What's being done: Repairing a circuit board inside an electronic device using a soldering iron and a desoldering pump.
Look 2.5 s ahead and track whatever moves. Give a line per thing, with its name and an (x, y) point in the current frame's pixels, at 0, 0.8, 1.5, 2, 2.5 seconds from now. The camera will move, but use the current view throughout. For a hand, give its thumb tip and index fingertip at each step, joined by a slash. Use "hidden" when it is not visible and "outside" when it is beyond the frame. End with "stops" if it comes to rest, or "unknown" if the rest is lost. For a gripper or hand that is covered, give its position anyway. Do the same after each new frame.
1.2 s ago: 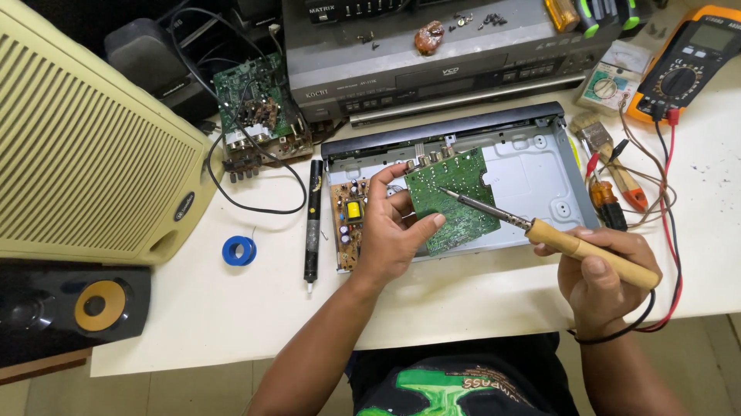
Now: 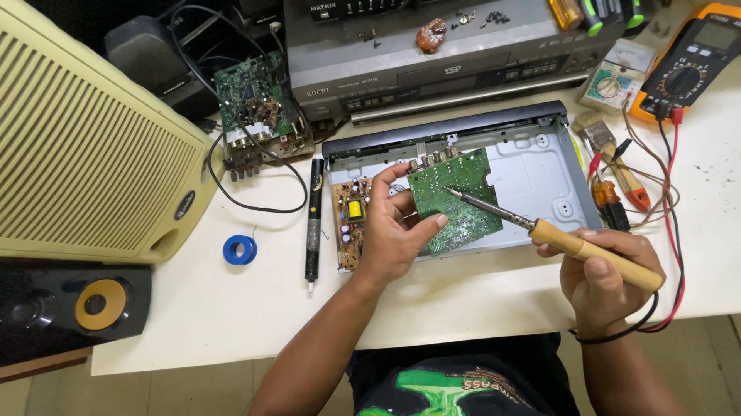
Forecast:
right hand: (594, 260)/(588, 237) (593, 262)/(586, 240) (603, 246)/(589, 230) stops

